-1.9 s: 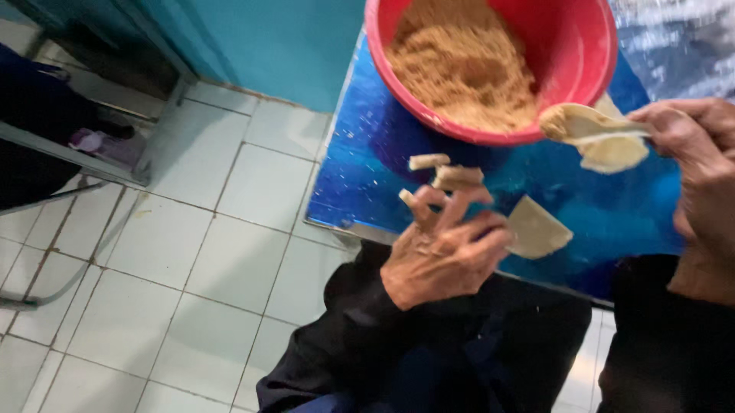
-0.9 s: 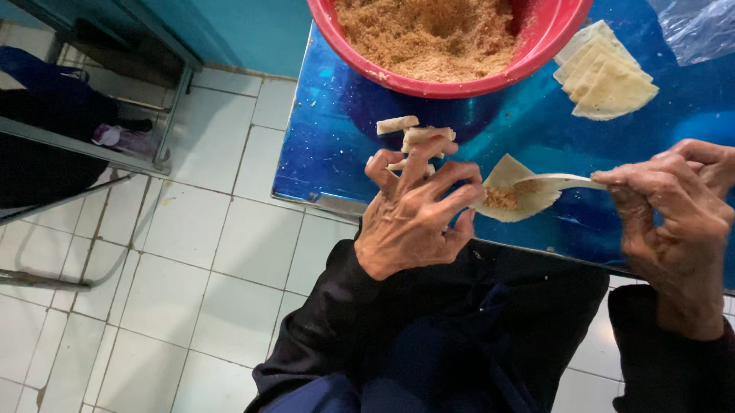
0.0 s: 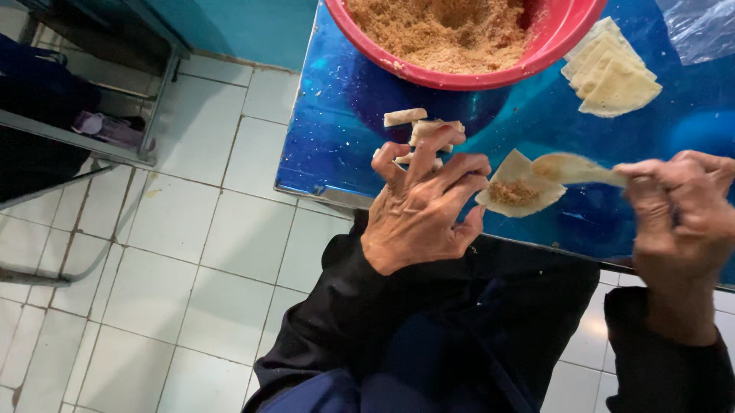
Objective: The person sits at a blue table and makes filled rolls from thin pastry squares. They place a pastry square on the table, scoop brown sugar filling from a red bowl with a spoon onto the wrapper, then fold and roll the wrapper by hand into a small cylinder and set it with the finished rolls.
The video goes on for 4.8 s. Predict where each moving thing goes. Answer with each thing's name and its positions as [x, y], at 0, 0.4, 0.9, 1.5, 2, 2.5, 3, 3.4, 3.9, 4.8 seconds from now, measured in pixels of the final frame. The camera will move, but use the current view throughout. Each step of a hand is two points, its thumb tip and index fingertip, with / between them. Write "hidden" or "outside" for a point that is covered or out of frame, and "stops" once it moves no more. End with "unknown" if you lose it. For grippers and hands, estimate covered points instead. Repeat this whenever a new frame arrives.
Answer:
white plastic spoon: [580, 171] [506, 7] [464, 39] stops
thin pastry wrapper: [519, 187] [519, 187] [517, 184] [518, 183] [512, 182] [514, 179] [514, 172] [512, 170] stops
left hand: [477, 207]/[478, 190] [473, 204]/[472, 188] [477, 197]/[471, 195] [497, 195]/[496, 186] [494, 195]/[498, 194] [489, 194]/[496, 187] [497, 192]/[502, 181] [487, 187]/[512, 163] [496, 189]/[506, 164] [499, 182]/[505, 163]
right hand: [639, 189]/[632, 190] [583, 55]/[604, 20] [558, 190]/[572, 185] [534, 191]/[542, 187] [523, 210]/[533, 187] [520, 220]/[528, 197] [535, 203]/[525, 190] [523, 184]/[521, 174] [521, 182]/[525, 170] [513, 187]/[519, 169]

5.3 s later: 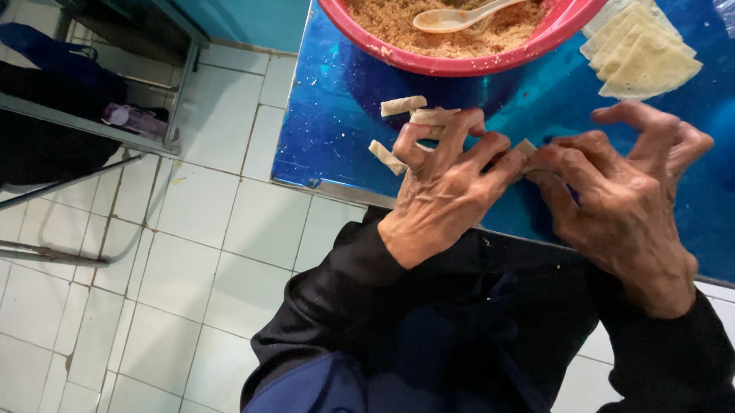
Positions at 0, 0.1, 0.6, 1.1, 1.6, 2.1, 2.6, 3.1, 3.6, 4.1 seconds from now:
thin pastry wrapper: [525, 155] [525, 155] [526, 155] [523, 152] [521, 148] [520, 145] [527, 133] [403, 127] stops
thin pastry wrapper: hidden hidden hidden hidden hidden hidden hidden hidden [630, 42] [692, 16]
left hand: [510, 167]/[519, 149] [509, 166]/[522, 147] [501, 163]/[517, 150] [511, 181]/[521, 167] [512, 169]/[524, 149] [447, 141]/[460, 113] [411, 129]/[398, 81] [413, 138]/[412, 87] [520, 179]/[537, 127] [589, 157]/[619, 79]
right hand: [536, 176]/[547, 162] [535, 178]/[547, 164] [540, 177]/[544, 153] [544, 187]/[554, 171] [548, 179]/[556, 162] [544, 185]/[548, 136] [559, 152]/[563, 129] [540, 130]/[551, 123] [655, 79]/[670, 72] [733, 29]/outside

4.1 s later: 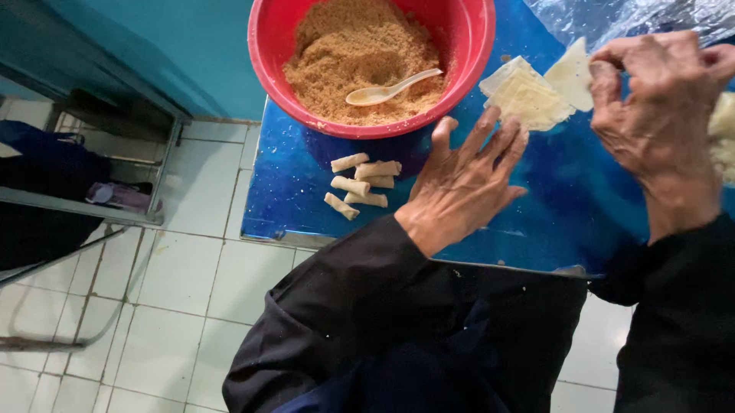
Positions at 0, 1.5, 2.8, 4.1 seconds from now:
white plastic spoon: [390, 91] [411, 84] [454, 58] [503, 209]
thin pastry wrapper: [573, 76] [467, 207] stops
left hand: [518, 191]/[523, 128] [455, 224]/[459, 213] [457, 230]/[462, 217] [440, 226]/[449, 215]
right hand: [605, 82]/[610, 82] [440, 92]/[445, 80] [485, 40]/[492, 39] [544, 223]/[540, 208]

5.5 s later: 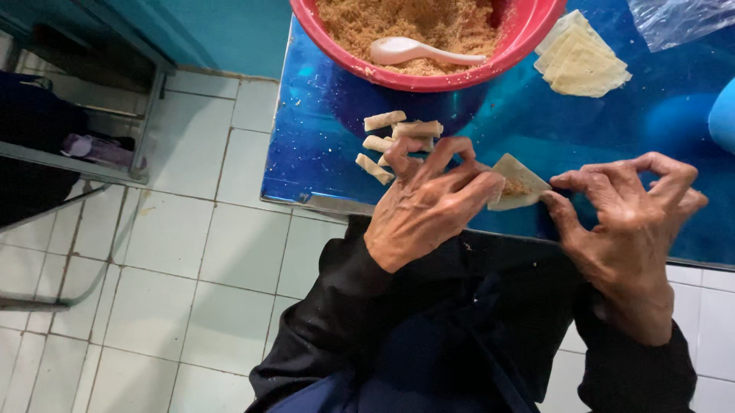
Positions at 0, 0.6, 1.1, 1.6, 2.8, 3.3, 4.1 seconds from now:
thin pastry wrapper: [517, 185] [506, 182] [505, 180] [505, 176] [506, 173] stops
left hand: [483, 196]/[494, 184] [493, 200]/[492, 189] [488, 201]/[484, 193] [493, 209]/[493, 187] [485, 193]/[501, 163] [486, 189]/[496, 168] [487, 187]/[502, 163]
right hand: [546, 200]/[566, 192] [528, 208]/[531, 192] [519, 208]/[521, 187] [519, 201]/[514, 185] [514, 182]/[515, 169] [509, 189]/[517, 175] [514, 189]/[529, 179]

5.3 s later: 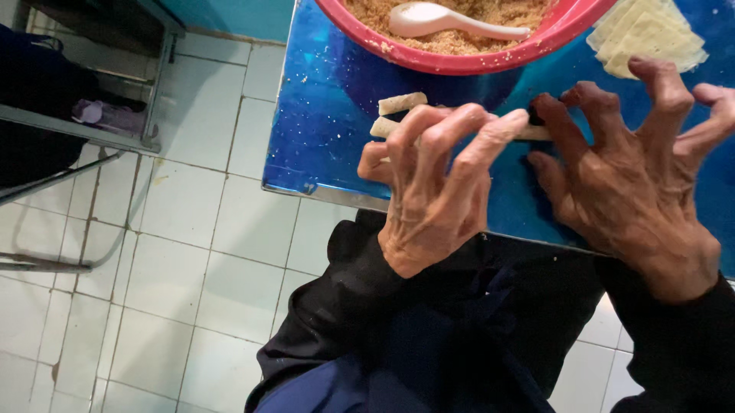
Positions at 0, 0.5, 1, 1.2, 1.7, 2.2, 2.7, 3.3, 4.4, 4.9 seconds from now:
white plastic spoon: [451, 21] [451, 21] [451, 21] [451, 21] [451, 21] [451, 21] [451, 21] [451, 21] outside outside
thin pastry wrapper: [533, 133] [535, 122] [467, 89] [433, 73] stops
thin pastry wrapper: hidden hidden hidden hidden [636, 28] outside [551, 151] [551, 188] stops
left hand: [479, 148]/[514, 118] [397, 128]/[366, 92] [407, 136]/[400, 80] [435, 149]/[416, 89] [557, 149]/[597, 84] [595, 131]/[599, 50] [503, 180]/[530, 141] [506, 225]/[507, 200] [522, 223]/[530, 194] [521, 227]/[527, 192]
right hand: [547, 163]/[557, 111] [555, 139]/[563, 124] [456, 137]/[449, 117] [619, 92]/[625, 79] [671, 54]/[692, 51] outside [575, 167]/[579, 166] [572, 227]/[580, 218] [527, 13]/outside outside

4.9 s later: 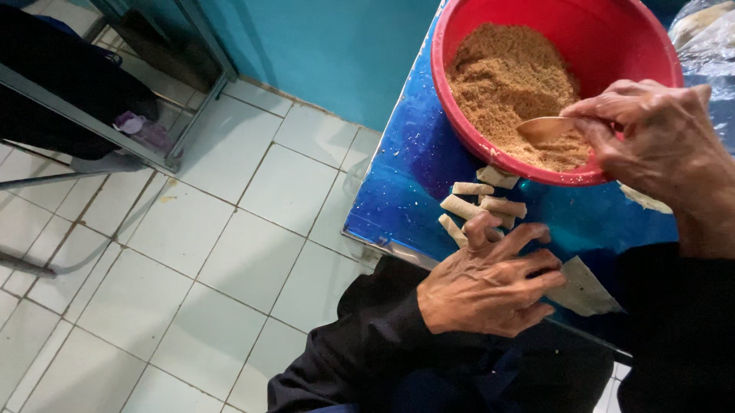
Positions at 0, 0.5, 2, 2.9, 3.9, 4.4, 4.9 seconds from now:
white plastic spoon: [559, 126] [608, 121] [650, 262] [609, 292] [611, 293] [619, 299] [613, 297]
left hand: [542, 315]/[551, 285] [538, 310]/[547, 279] [535, 300]/[530, 275] [523, 291]/[530, 277] [525, 288]/[533, 281] stops
right hand: [582, 120]/[578, 111] [642, 106]/[629, 99] [666, 261]/[654, 254] [616, 295]/[612, 287] [628, 301]/[620, 290] [640, 316]/[631, 307] [634, 309]/[626, 301]

